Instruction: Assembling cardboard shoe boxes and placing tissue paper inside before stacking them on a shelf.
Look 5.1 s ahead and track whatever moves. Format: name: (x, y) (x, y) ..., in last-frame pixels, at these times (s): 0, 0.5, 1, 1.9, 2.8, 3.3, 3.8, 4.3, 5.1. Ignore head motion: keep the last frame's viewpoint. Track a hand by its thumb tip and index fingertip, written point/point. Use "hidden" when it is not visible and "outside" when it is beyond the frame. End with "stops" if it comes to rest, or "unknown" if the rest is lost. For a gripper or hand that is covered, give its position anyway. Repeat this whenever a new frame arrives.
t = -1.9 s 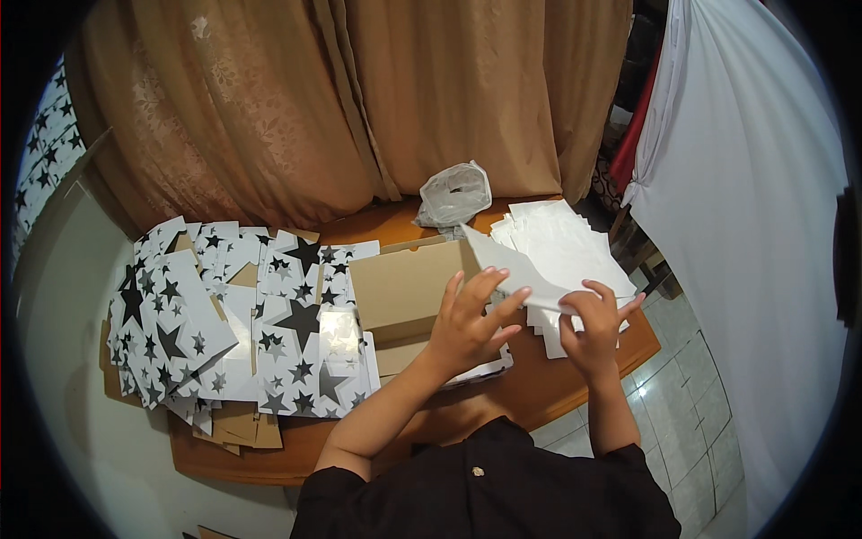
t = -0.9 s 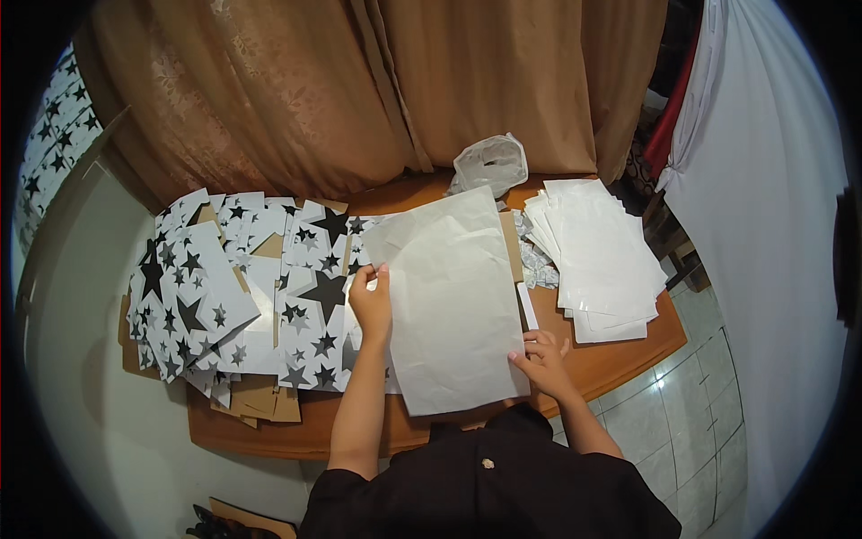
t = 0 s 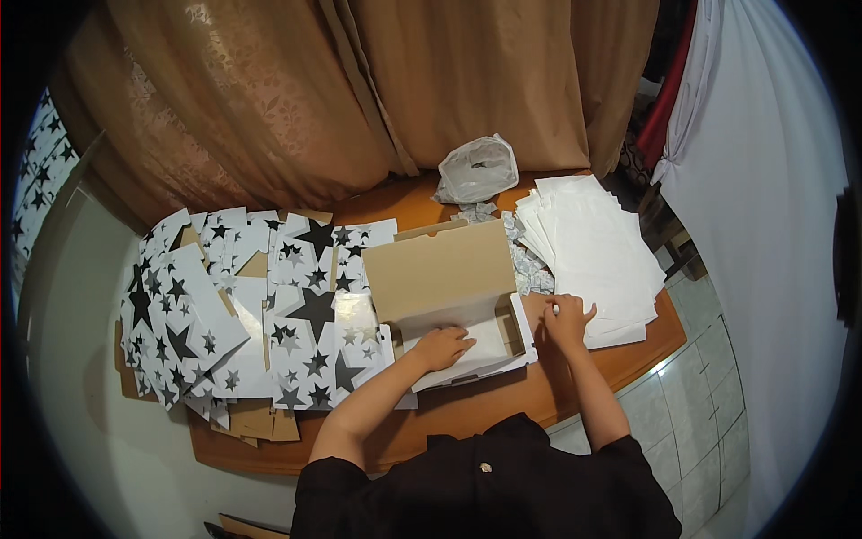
left hand: (464, 351)/(473, 343) (472, 341)/(483, 334) (449, 351)/(449, 348) (439, 322)/(437, 304) (448, 341)/(454, 337) (434, 320)/(436, 316) (436, 322)/(437, 315) (422, 332)/(426, 327) (453, 312)/(454, 305)
right hand: (549, 310)/(551, 305) (552, 298)/(552, 293) (559, 283)/(558, 279) (474, 343)/(470, 319) (491, 322)/(500, 311) (495, 308)/(490, 289) (485, 310)/(484, 307) (496, 324)/(491, 323) (480, 339)/(464, 333)

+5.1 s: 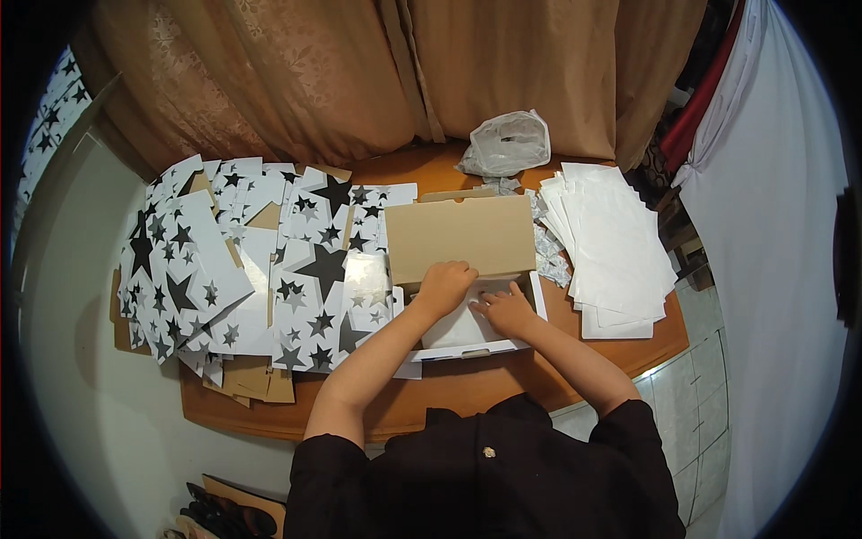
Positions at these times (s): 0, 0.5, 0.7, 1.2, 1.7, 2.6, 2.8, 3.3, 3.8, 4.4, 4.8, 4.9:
star-patterned shoe box: (466, 278) (466, 278) (466, 278) (466, 278) (466, 278) (471, 285) (476, 310) stops
left hand: (468, 284)/(470, 277) (461, 296)/(464, 293) (465, 301)/(468, 298) (454, 310)/(459, 304) (455, 329)/(470, 319) (384, 266)/(398, 257) (390, 281)/(405, 286) (445, 378)/(436, 378) (463, 368)/(470, 364) (451, 360)/(450, 345) (455, 367)/(449, 347) (455, 366)/(449, 347)
right hand: (491, 315)/(475, 307) (494, 333)/(481, 326) (507, 312)/(488, 291) (508, 311)/(496, 302) (498, 306)/(489, 296) (564, 286)/(571, 273) (582, 305)/(600, 283) (519, 339)/(532, 301) (507, 346)/(513, 324) (502, 352)/(506, 334) stops

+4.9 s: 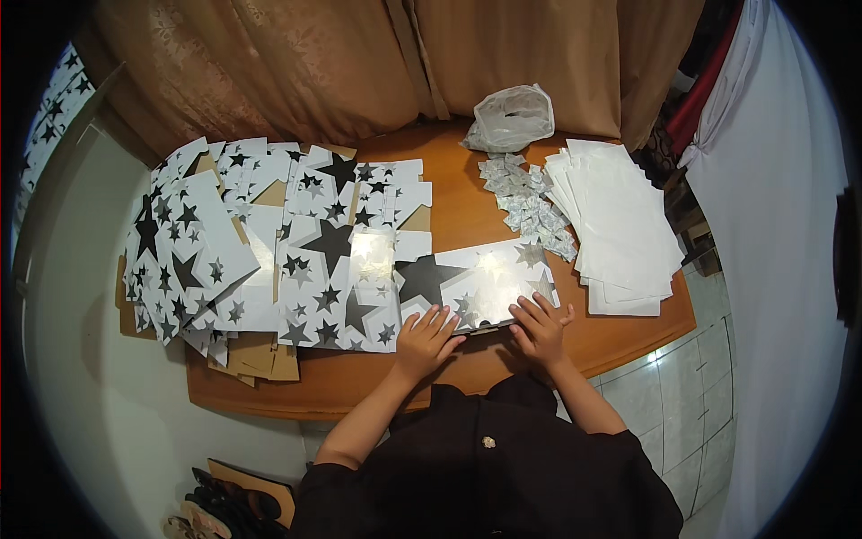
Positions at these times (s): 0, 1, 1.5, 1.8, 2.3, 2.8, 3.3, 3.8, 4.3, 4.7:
star-patterned shoe box: (477, 286) (479, 282) (477, 285) (478, 283) (478, 279) (475, 278) (452, 280) (217, 281) hidden hidden
left hand: (461, 340)/(454, 319) (475, 335)/(473, 324) (474, 331)/(471, 326) (475, 330)/(472, 325) (477, 327)/(473, 313) (475, 314)/(472, 289) (405, 305)/(404, 274) (166, 347)/(139, 297) unknown
right hand: (512, 328)/(513, 311) (498, 338)/(496, 331) (496, 339)/(491, 329) (494, 327)/(493, 318) (498, 320)/(500, 312) (576, 259)/(571, 251) (566, 316)/(555, 201) (362, 197)/(335, 128) (100, 134)/(108, 97) unknown

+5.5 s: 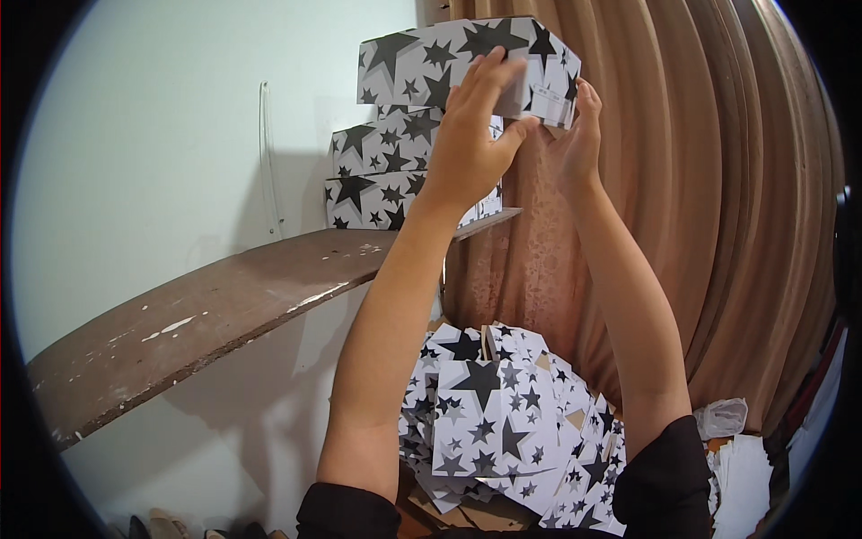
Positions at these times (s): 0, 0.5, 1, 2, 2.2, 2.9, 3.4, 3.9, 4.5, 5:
star-patterned shoe box: (465, 73) (445, 63) (424, 74) (415, 57) stops
star-patterned shoe box: (586, 496) (586, 496) (586, 496) (586, 496) (586, 496) (594, 505) (587, 501) (664, 485) (662, 499) (659, 515)
left hand: (535, 127)/(511, 58) (475, 97)/(461, 72) (491, 228)/(470, 188) (525, 246)/(506, 205) (536, 319)/(537, 287) outside outside (642, 492)/(647, 479) (637, 480)/(637, 467) (652, 521)/(649, 489)
right hand: (582, 90)/(577, 80) (503, 75)/(510, 66) (459, 90)/(476, 80) (489, 168)/(495, 130) (577, 354)/(583, 313) outside/(606, 538) outside (693, 524)/(700, 512) (727, 488)/(720, 484) (707, 501)/(705, 493)

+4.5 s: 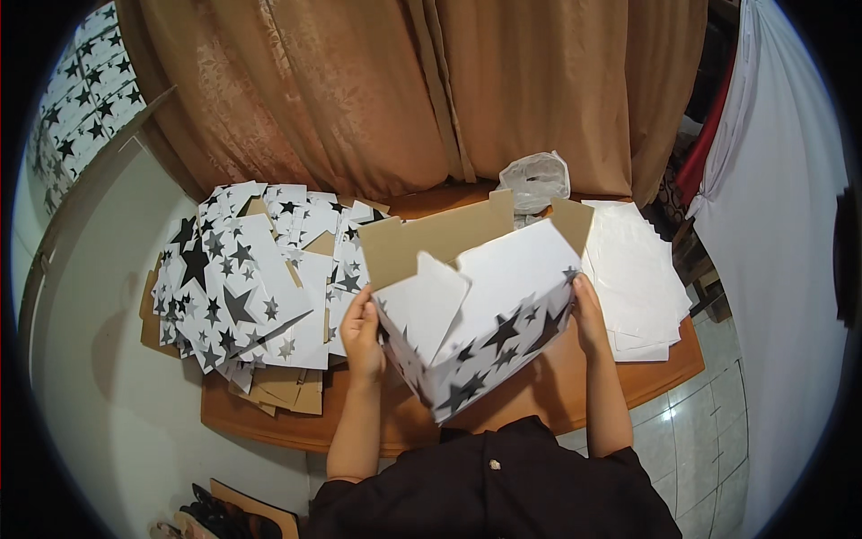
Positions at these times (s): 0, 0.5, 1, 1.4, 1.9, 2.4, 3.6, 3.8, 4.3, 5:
star-patterned shoe box: (471, 310) (470, 334) (467, 330) (474, 354) (473, 368) (480, 386) (470, 348) (471, 352) (479, 368) (474, 359)
left hand: (368, 304)/(369, 284) (404, 365)/(401, 310) (383, 277)/(386, 275) (372, 344)/(384, 342) (391, 366)/(401, 377) (401, 348)/(417, 357) (421, 352)/(408, 321) (449, 353)/(442, 317) (400, 385)/(384, 335) (448, 333)/(440, 287)
right hand: (577, 283)/(566, 275) (544, 307)/(543, 291) (571, 301)/(568, 295) (566, 366)/(565, 365) (605, 401)/(575, 353) (553, 347)/(536, 336) (512, 368)/(538, 325) (502, 383)/(508, 368) (518, 410)/(527, 406) (501, 418)/(504, 412)

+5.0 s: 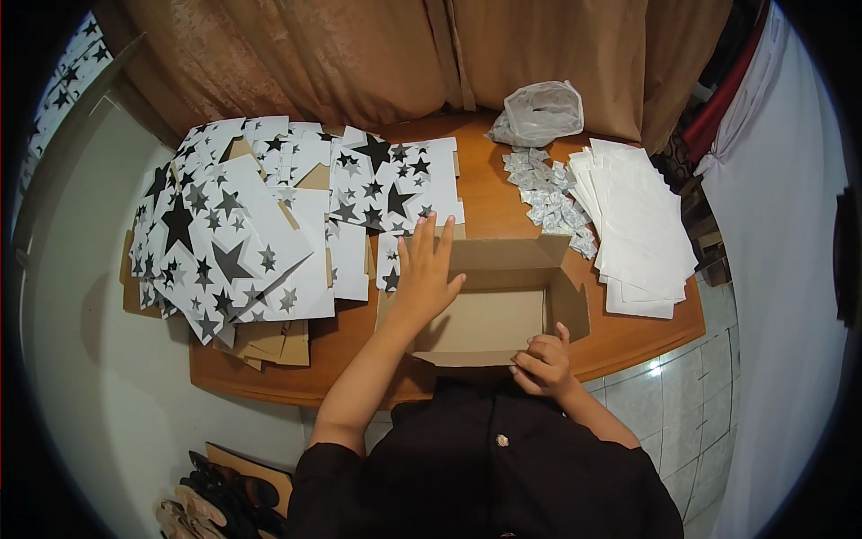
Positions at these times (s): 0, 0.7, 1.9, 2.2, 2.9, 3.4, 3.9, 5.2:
star-patterned shoe box: (488, 305) (486, 319) (482, 315) (486, 319) (486, 315) (483, 314) (481, 211) (386, 268)
left hand: (457, 274)/(450, 224) (452, 340)/(449, 314) (390, 322)/(363, 286) (443, 334)/(407, 282) (451, 368)/(447, 328) (402, 322)/(381, 307) (358, 291)/(362, 239) (324, 284)/(327, 274)
right hand: (512, 367)/(517, 362) (534, 381)/(538, 370) (563, 335)/(547, 348) (541, 346)/(541, 346) (525, 349)/(530, 331) (562, 318)/(570, 299) (618, 254)/(598, 245) (502, 297)/(493, 292)

